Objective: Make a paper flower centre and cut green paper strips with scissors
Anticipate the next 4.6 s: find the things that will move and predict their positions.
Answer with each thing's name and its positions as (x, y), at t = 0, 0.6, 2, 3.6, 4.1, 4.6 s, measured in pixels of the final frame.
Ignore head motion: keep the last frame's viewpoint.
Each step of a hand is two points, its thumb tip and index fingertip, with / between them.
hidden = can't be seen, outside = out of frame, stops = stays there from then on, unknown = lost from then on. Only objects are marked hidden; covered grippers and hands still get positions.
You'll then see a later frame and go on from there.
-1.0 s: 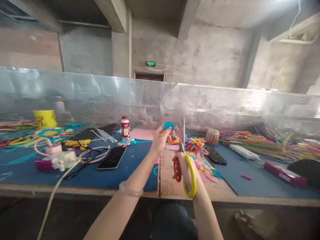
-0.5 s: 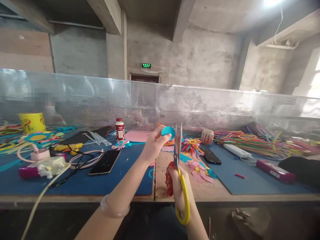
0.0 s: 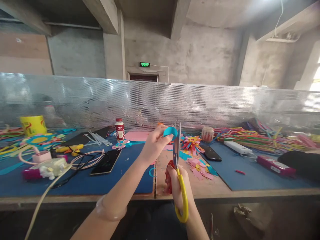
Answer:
scissors with yellow and red handles: (177, 164) (177, 163) (175, 163) (177, 160) (177, 172) (176, 173)
small blue paper circle: (170, 133) (170, 135) (167, 129) (168, 132) (166, 137) (166, 139)
left hand: (173, 136)/(172, 139) (173, 136)/(172, 141) (168, 130)/(166, 135) (167, 132)/(165, 133) (166, 137)/(163, 134) (167, 139)/(164, 136)
right hand: (169, 166)/(168, 175) (169, 166)/(168, 176) (168, 166)/(169, 178) (165, 166)/(166, 166) (169, 173)/(170, 188) (168, 174)/(168, 187)

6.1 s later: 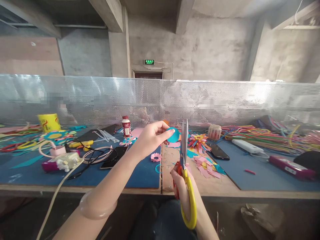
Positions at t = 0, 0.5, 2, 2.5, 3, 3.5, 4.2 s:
scissors with yellow and red handles: (183, 167) (182, 171) (181, 172) (181, 172) (184, 172) (184, 169) (181, 170)
right hand: (172, 169)/(174, 178) (174, 170)/(176, 181) (175, 171)/(178, 184) (174, 172)/(179, 187) (176, 172)/(180, 188) (171, 170)/(171, 175) (172, 169)/(173, 180)

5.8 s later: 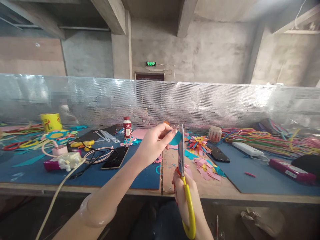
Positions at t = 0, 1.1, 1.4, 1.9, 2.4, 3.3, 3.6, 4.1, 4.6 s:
scissors with yellow and red handles: (182, 173) (193, 171) (202, 171) (204, 174) (194, 169) (182, 179) (180, 179) stops
small blue paper circle: (174, 137) (171, 137) (172, 167) (181, 167) (175, 151) (166, 147) stops
left hand: (177, 133)/(175, 138) (173, 137)/(172, 134) (176, 168)/(177, 154) (180, 170)/(178, 168) (174, 151)/(172, 156) (165, 145)/(157, 147) stops
right hand: (174, 172)/(176, 186) (184, 168)/(180, 181) (187, 167)/(188, 180) (187, 167)/(186, 175) (180, 170)/(180, 164) (173, 178)/(172, 189) (172, 179)/(173, 190) stops

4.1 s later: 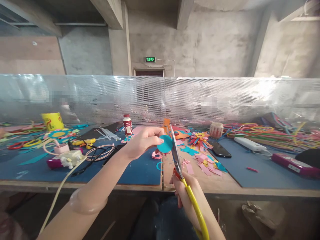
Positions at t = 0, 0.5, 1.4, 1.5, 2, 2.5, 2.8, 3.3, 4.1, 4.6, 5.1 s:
small blue paper circle: (165, 143) (164, 143) (163, 141) (163, 140) (166, 135) (171, 135) (171, 135) (169, 134) stops
left hand: (165, 141)/(159, 144) (165, 140)/(159, 143) (163, 137)/(159, 141) (163, 136)/(158, 141) (164, 133)/(161, 138) (169, 135)/(164, 142) stops
right hand: (173, 175)/(173, 188) (172, 175)/(174, 188) (172, 175)/(174, 188) (172, 174)/(175, 189) (175, 171)/(177, 184) (177, 172)/(177, 184) (177, 173)/(177, 185) stops

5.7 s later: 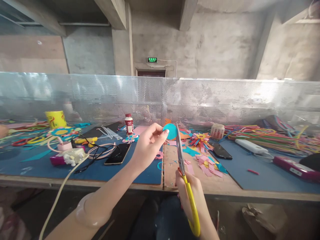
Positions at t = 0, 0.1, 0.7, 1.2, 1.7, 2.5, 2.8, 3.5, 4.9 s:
scissors with yellow and red handles: (183, 173) (184, 173) (191, 172) (185, 175) (185, 175) (187, 175) (187, 174) (190, 173) (212, 164)
small blue paper circle: (170, 131) (169, 131) (172, 139) (167, 136) (171, 136) (174, 137) (174, 137) (173, 134) hidden
left hand: (167, 132)/(166, 137) (167, 133)/(165, 138) (170, 140)/(170, 144) (165, 137)/(161, 138) (169, 138)/(164, 140) (173, 139)/(168, 140) (173, 138)/(168, 140) (171, 134)/(168, 135) (189, 150)/(189, 152)
right hand: (176, 173)/(180, 187) (176, 172)/(180, 187) (182, 175)/(184, 186) (178, 175)/(180, 187) (179, 175)/(182, 188) (179, 175)/(181, 188) (179, 175)/(182, 188) (181, 174)/(186, 190) (201, 158)/(197, 174)

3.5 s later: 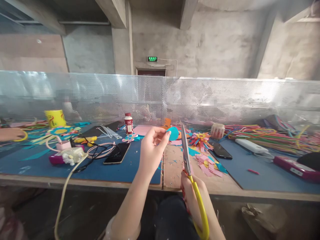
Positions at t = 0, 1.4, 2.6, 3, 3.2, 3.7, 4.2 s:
scissors with yellow and red handles: (189, 173) (212, 163) hidden (183, 129) (182, 130) (186, 131) hidden
left hand: (170, 134)/(167, 134) (189, 149)/(189, 151) (175, 132)/(173, 130) (175, 138)/(172, 132) (174, 137)/(171, 132) (172, 130)/(170, 131) (174, 131)/(173, 131)
right hand: (181, 173)/(186, 189) (201, 158)/(197, 174) unknown

